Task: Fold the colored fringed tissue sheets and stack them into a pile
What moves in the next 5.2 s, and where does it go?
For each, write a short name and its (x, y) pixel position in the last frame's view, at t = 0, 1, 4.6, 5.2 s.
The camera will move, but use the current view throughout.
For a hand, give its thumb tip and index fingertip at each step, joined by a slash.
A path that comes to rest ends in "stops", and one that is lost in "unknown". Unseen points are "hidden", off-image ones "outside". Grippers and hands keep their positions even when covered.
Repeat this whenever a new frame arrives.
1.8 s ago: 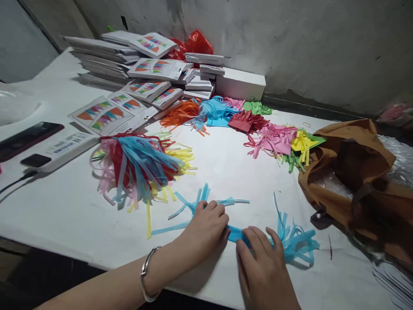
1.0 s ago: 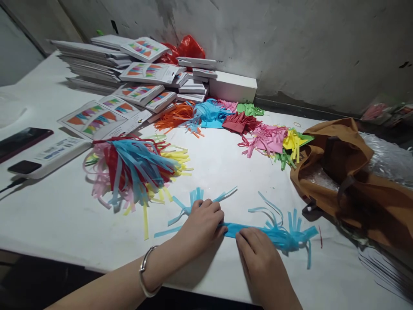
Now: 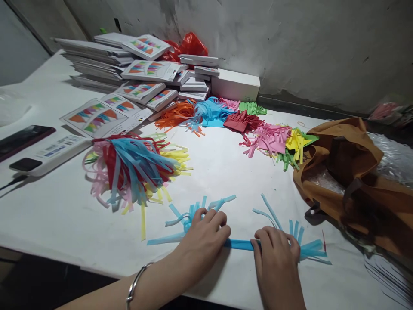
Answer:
blue fringed tissue sheet: (240, 245) (241, 252) (273, 283) (235, 286)
left hand: (220, 236)/(224, 240) (229, 239)/(227, 245) (280, 251)/(268, 245) (231, 254)/(239, 252)
right hand: (255, 239)/(252, 241) (262, 258)/(258, 266) unknown

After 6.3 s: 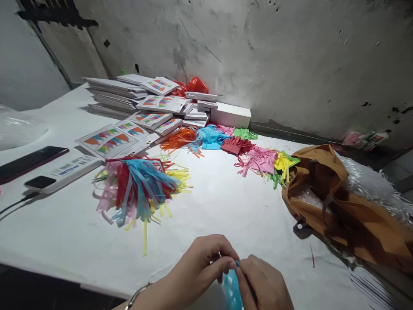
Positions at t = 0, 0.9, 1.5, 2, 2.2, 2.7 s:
blue fringed tissue sheet: (233, 285) (234, 291) (231, 292) (232, 292) (232, 291) (237, 293)
left hand: (235, 261)/(235, 270) (238, 257)/(238, 269) (239, 264)/(234, 272) (231, 265)/(235, 272) (227, 267)/(230, 273) (224, 276)/(227, 277)
right hand: (240, 269)/(238, 283) (240, 266)/(238, 281) (244, 272)/(237, 280) (243, 272)/(237, 283) (243, 273)/(237, 281) (242, 283)/(238, 268)

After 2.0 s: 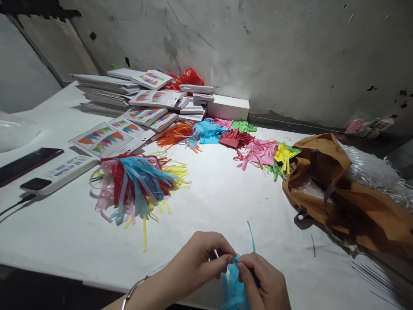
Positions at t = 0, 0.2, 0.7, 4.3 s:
blue fringed tissue sheet: (234, 282) (234, 281) (239, 283) (123, 174)
stack of orange fringed tissue sheets: (176, 134) (176, 134) (176, 134) (166, 135)
left hand: (230, 259)/(234, 266) (226, 261)/(229, 267) (223, 270)/(226, 271) (166, 121)/(167, 124)
right hand: (242, 265)/(236, 276) (242, 267)/(236, 274) (241, 277)/(237, 262) (188, 134)/(190, 131)

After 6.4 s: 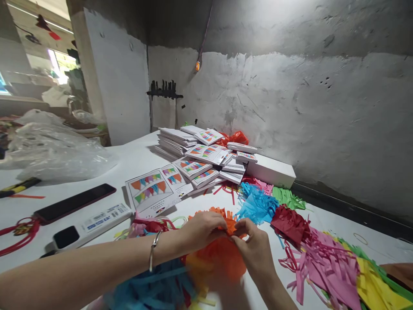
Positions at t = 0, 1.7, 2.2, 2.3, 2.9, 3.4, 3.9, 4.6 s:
stack of orange fringed tissue sheets: (221, 245) (224, 208) (222, 182) (224, 190) stops
left hand: (227, 233)/(228, 235) (218, 178)/(215, 184) (226, 163)/(226, 164) (230, 181)/(230, 179) outside/(263, 305) outside outside unknown

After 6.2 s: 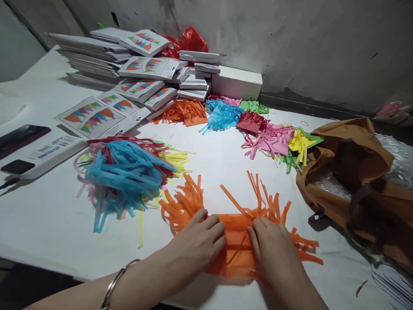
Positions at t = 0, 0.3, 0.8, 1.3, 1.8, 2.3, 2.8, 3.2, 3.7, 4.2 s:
single orange fringed tissue sheet: (237, 241) (236, 241) (220, 242) (219, 245) (226, 248) (226, 246) (226, 244) (227, 242) (228, 248) (228, 247)
left hand: (222, 245)/(220, 245) (219, 241)/(220, 241) (190, 241)/(196, 238) (185, 221)/(193, 216) (218, 258)/(213, 261) (214, 237)/(208, 244) (219, 251)/(214, 257) (220, 249)/(217, 254) (214, 239)/(212, 248) (220, 250)/(215, 254)
right hand: (253, 226)/(254, 239) (256, 229)/(247, 224) (244, 251)/(232, 236) (245, 248)/(234, 236) (244, 263)/(235, 258) (246, 239)/(244, 246) (234, 255)/(228, 255) (233, 257)/(226, 256) (247, 241)/(243, 253) (240, 243)/(235, 246)

